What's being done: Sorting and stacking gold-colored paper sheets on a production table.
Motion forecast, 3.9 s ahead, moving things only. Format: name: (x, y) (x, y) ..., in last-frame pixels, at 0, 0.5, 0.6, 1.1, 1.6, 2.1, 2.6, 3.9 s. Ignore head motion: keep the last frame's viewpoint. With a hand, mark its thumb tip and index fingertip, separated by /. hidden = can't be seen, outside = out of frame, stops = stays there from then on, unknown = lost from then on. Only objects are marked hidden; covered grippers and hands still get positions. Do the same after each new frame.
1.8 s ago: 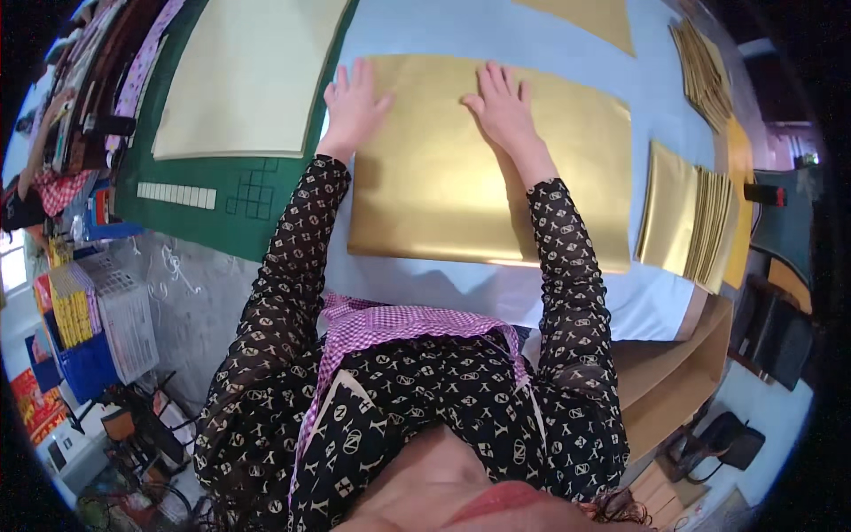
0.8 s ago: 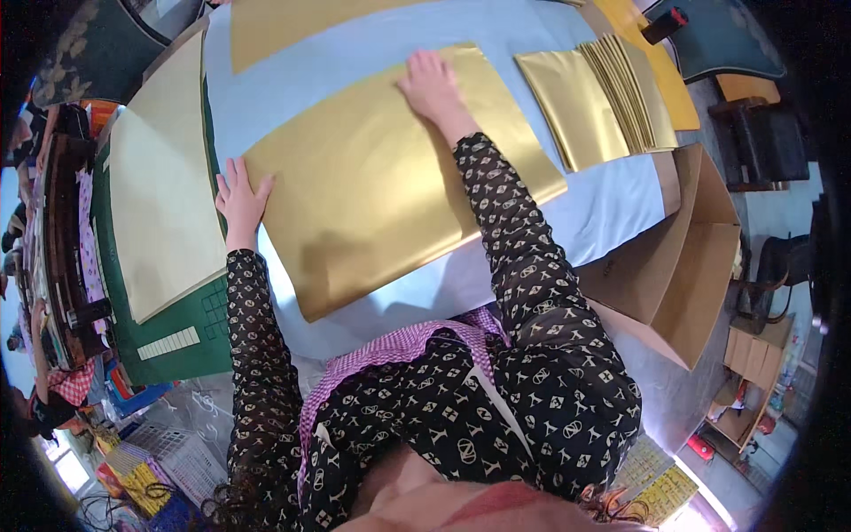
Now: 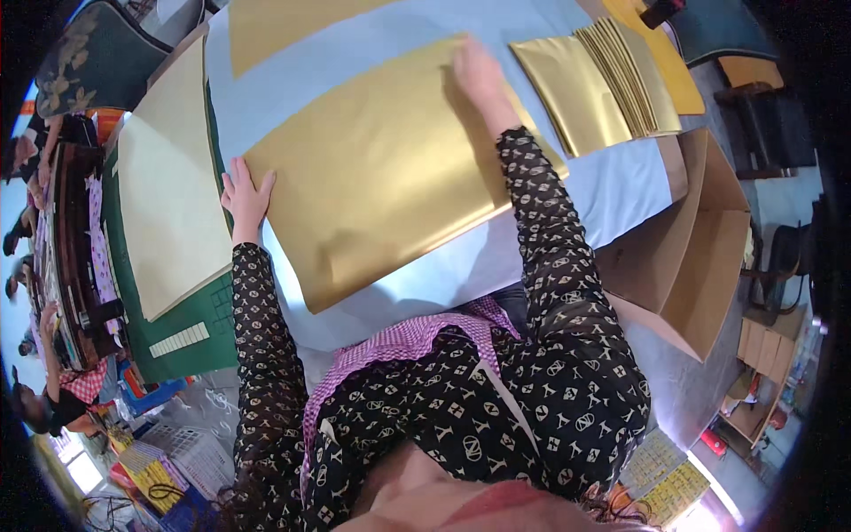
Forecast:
right hand: (452, 51)/(456, 44) (493, 53)/(487, 51) (495, 52)/(489, 50) (495, 55)/(490, 55) (497, 53)/(492, 52) (381, 97)/(386, 70) (451, 57)/(465, 39) (418, 77)/(429, 52)

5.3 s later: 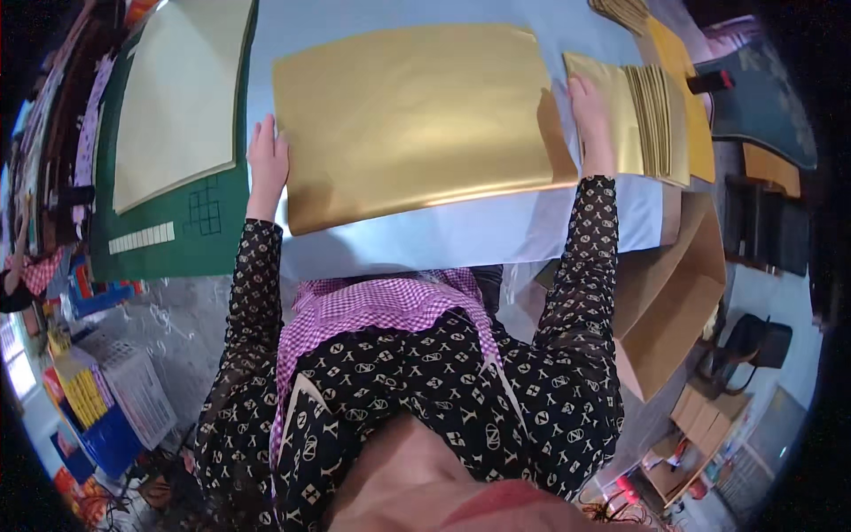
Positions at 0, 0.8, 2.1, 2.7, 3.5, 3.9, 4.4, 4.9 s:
large folded gold paper sheet: (425, 120) (443, 121) (436, 128) (438, 125) stops
left hand: (281, 134)/(272, 114) (390, 67)/(387, 36) (392, 66)/(389, 35) (395, 69)/(392, 37) (399, 66)/(395, 34) (397, 65)/(393, 34) stops
right hand: (575, 81)/(572, 73) (590, 177)/(591, 165) (492, 97)/(520, 79) (405, 83)/(426, 57) (406, 113)/(427, 84) (460, 121)/(489, 95) (527, 139)/(559, 125) (548, 167)/(573, 147)

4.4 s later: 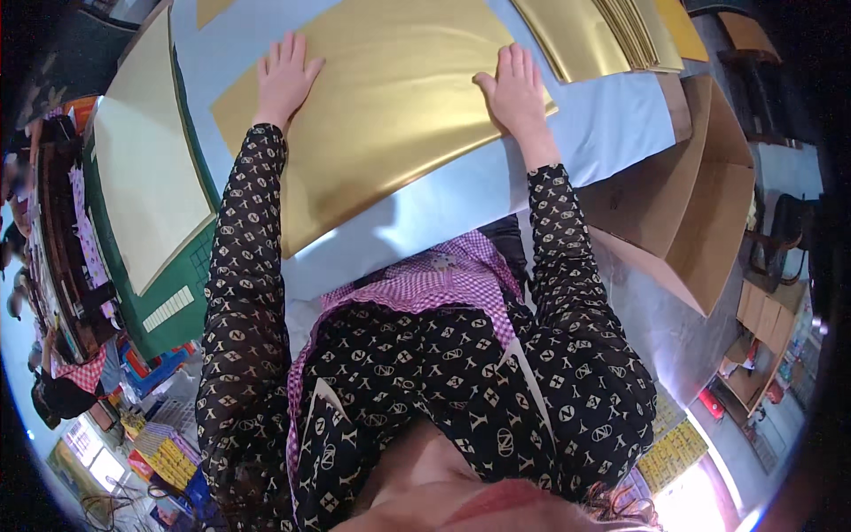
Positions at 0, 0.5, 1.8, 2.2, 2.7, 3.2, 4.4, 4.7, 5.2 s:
large folded gold paper sheet: (383, 101) (384, 97) (365, 84) (374, 86) (374, 95) (367, 89) (370, 89) (360, 91) (365, 97)
left hand: (319, 61)/(300, 35) (315, 60)/(298, 35) (328, 57)/(304, 36) (325, 54)/(301, 30) (302, 54)/(293, 47) (476, 67)/(443, 35) (329, 179)/(286, 163) (303, 210)/(269, 192) (297, 223)/(274, 197)
right hand: (477, 75)/(505, 47) (511, 94)/(530, 64) (407, 25)/(406, 1) (435, 18)/outside (445, 18)/outside (441, 17)/outside (447, 12)/outside stops

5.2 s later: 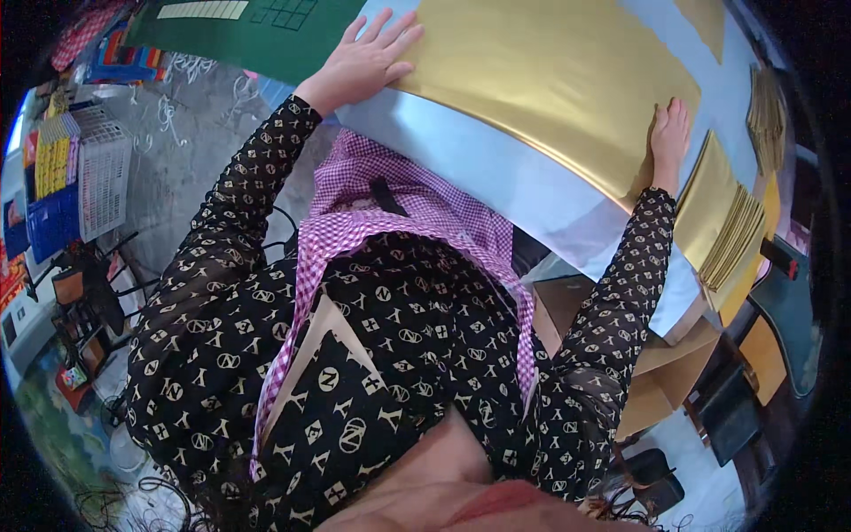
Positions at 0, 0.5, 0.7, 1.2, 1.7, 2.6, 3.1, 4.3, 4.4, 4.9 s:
large folded gold paper sheet: (561, 66) (561, 70) (560, 75) (562, 73) (569, 88) (558, 96) (557, 99) (563, 75) (559, 79) (569, 85)
left hand: (403, 64)/(418, 27) (408, 73)/(420, 25) (407, 73)/(418, 26) (403, 65)/(421, 31) (398, 62)/(417, 27) (391, 60)/(409, 25) (385, 59)/(401, 25) (578, 255)/(615, 215) (589, 254)/(621, 214) (561, 233)/(587, 183)
right hand: (661, 106)/(676, 96) (662, 107)/(675, 97) (663, 107)/(676, 96) (386, 140)/(407, 89) (369, 140)/(413, 95) (529, 174)/(580, 167) (602, 204)/(633, 209) (610, 210)/(636, 207) (612, 212)/(637, 209) (619, 220)/(645, 219)

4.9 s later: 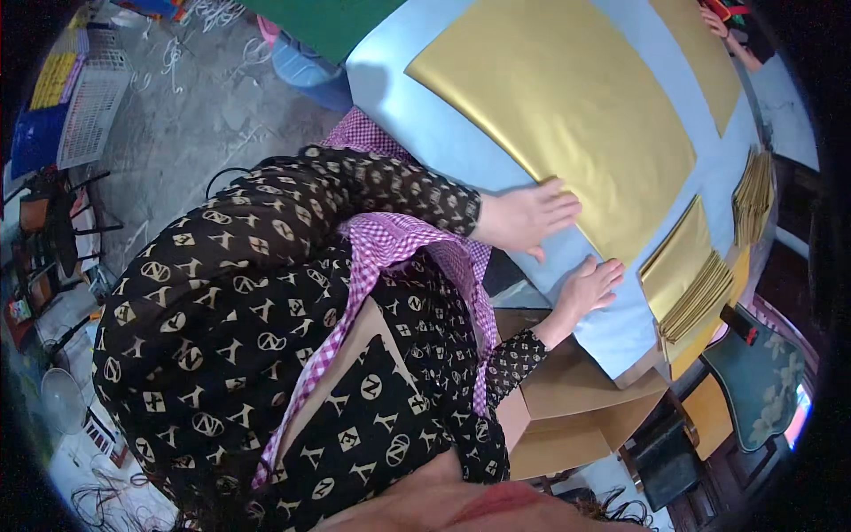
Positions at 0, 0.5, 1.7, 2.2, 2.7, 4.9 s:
left hand: (538, 260)/(572, 216) (438, 146)/(445, 90) (404, 134)/(411, 77) stops
right hand: (593, 258)/(617, 262) (595, 258)/(620, 261) (502, 67)/(522, 37) (662, 122)/(678, 125) (573, 85)/(589, 75) (629, 191)/(651, 190)

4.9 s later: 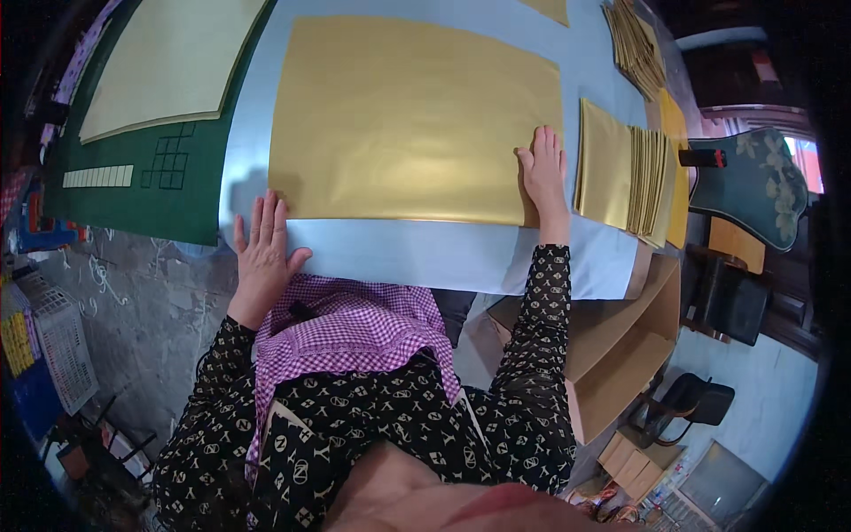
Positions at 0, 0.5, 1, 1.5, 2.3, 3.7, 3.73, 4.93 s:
large folded gold paper sheet: (425, 120) (418, 112) (415, 116) (424, 127) (421, 128) (418, 128) (422, 129) (409, 141)
right hand: (521, 148)/(540, 130) (523, 148)/(539, 127) (524, 147)/(541, 128) (517, 147)/(539, 128) (414, 50)/(435, 33) (436, 138)/(456, 123) (410, 137)/(429, 118) (638, 405)/(582, 407)

